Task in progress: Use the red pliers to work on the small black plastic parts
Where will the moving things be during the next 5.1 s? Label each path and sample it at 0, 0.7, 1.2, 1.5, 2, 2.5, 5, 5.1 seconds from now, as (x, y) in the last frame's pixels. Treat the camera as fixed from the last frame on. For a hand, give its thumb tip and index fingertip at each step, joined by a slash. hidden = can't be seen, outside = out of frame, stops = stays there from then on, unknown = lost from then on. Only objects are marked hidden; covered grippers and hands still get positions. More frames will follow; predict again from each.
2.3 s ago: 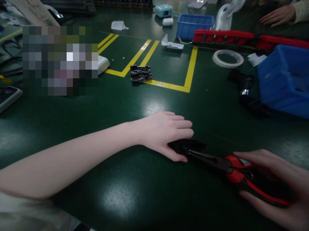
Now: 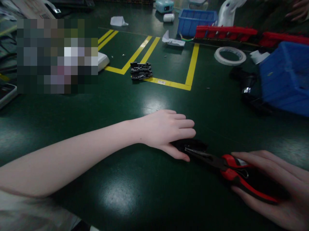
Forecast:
red-handled needle-nose pliers: (229, 167) (234, 169) (236, 166) (249, 164) (240, 169) (238, 169) hidden (233, 170)
left hand: (188, 162)/(181, 140) (187, 160)/(181, 140) (186, 158)/(181, 140) (188, 160)/(182, 140) (187, 169)/(180, 139) (190, 170)/(180, 139) (188, 160)/(180, 139) (188, 160)/(180, 139)
right hand: (236, 184)/(233, 157) (241, 186)/(236, 158) (244, 186)/(238, 157) (256, 182)/(247, 153) (249, 188)/(241, 158) (248, 189)/(241, 159) unknown

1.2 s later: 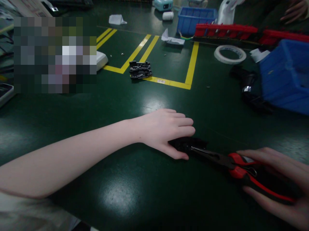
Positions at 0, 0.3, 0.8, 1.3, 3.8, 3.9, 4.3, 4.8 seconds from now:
red-handled needle-nose pliers: (237, 166) (250, 163) (241, 168) (239, 168) hidden (234, 170) (237, 166) (242, 145)
left hand: (187, 158)/(181, 140) (188, 159)/(182, 140) (188, 168)/(180, 138) (190, 169)/(180, 138) (188, 159)/(180, 139) (189, 160)/(180, 139) (188, 163)/(179, 140) (187, 167)/(177, 141)
right hand: (245, 185)/(239, 156) (257, 182)/(248, 153) (250, 188)/(242, 158) (249, 188)/(241, 158) unknown

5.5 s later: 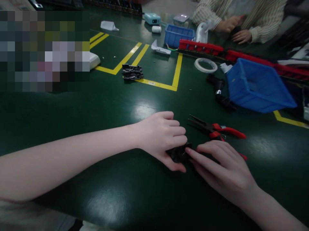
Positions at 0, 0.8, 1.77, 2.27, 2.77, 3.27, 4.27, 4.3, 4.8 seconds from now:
red-handled needle-nose pliers: (216, 132) (216, 132) (216, 132) (216, 132) hidden hidden (216, 128) (216, 128) (214, 125)
small black plastic part with metal spring: (181, 153) (195, 145) (194, 126) (198, 125) (189, 118) (186, 116) (179, 123) stops
left hand: (186, 173)/(173, 144) (190, 146)/(182, 135) (182, 131)/(191, 124) (183, 130)/(191, 131) (179, 118)/(181, 116) (174, 116)/(175, 114) (175, 119)/(174, 119) (175, 119)/(174, 119) (176, 127)/(175, 121)
right hand: (197, 159)/(188, 152) (200, 152)/(196, 144) (189, 137)/(190, 133) unknown

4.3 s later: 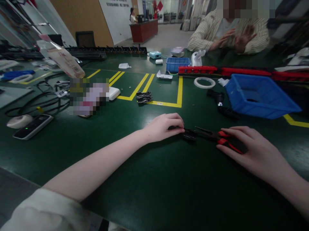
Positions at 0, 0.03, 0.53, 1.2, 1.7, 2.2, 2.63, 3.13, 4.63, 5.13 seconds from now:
small black plastic part: (228, 114) (228, 114) (228, 114) (228, 114) (228, 114) (224, 122) (231, 121) (231, 129) (240, 118) (240, 118)
left hand: (183, 132)/(182, 132) (183, 132)/(182, 132) (185, 139)/(183, 134) (188, 146)/(182, 137) unknown
right hand: (220, 147)/(221, 132) (221, 147)/(222, 131) (225, 145)/(230, 126) (220, 145)/(230, 131) (241, 126)/(237, 114) (240, 130)/(230, 127) (244, 130)/(239, 124) (253, 133)/(238, 127) unknown

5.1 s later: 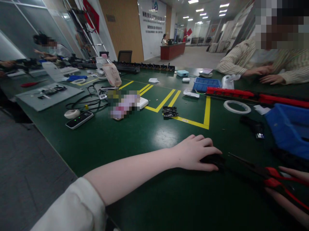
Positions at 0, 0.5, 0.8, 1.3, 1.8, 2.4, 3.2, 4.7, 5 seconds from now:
red-handled needle-nose pliers: hidden (274, 192) (269, 196) (266, 194) (262, 196) (258, 196) (259, 196) (260, 200) (257, 199)
small black plastic part with metal spring: (214, 160) (215, 169) (215, 173) (215, 174) (214, 177) (213, 177) (213, 177) (214, 179) (214, 180)
left hand: (218, 171)/(221, 154) (224, 187)/(219, 166) (221, 192)/(224, 168) (222, 194)/(216, 171) (224, 199)/(209, 172) (222, 199)/(210, 172) (220, 199)/(210, 172) (219, 198)/(209, 174) (218, 195)/(208, 174)

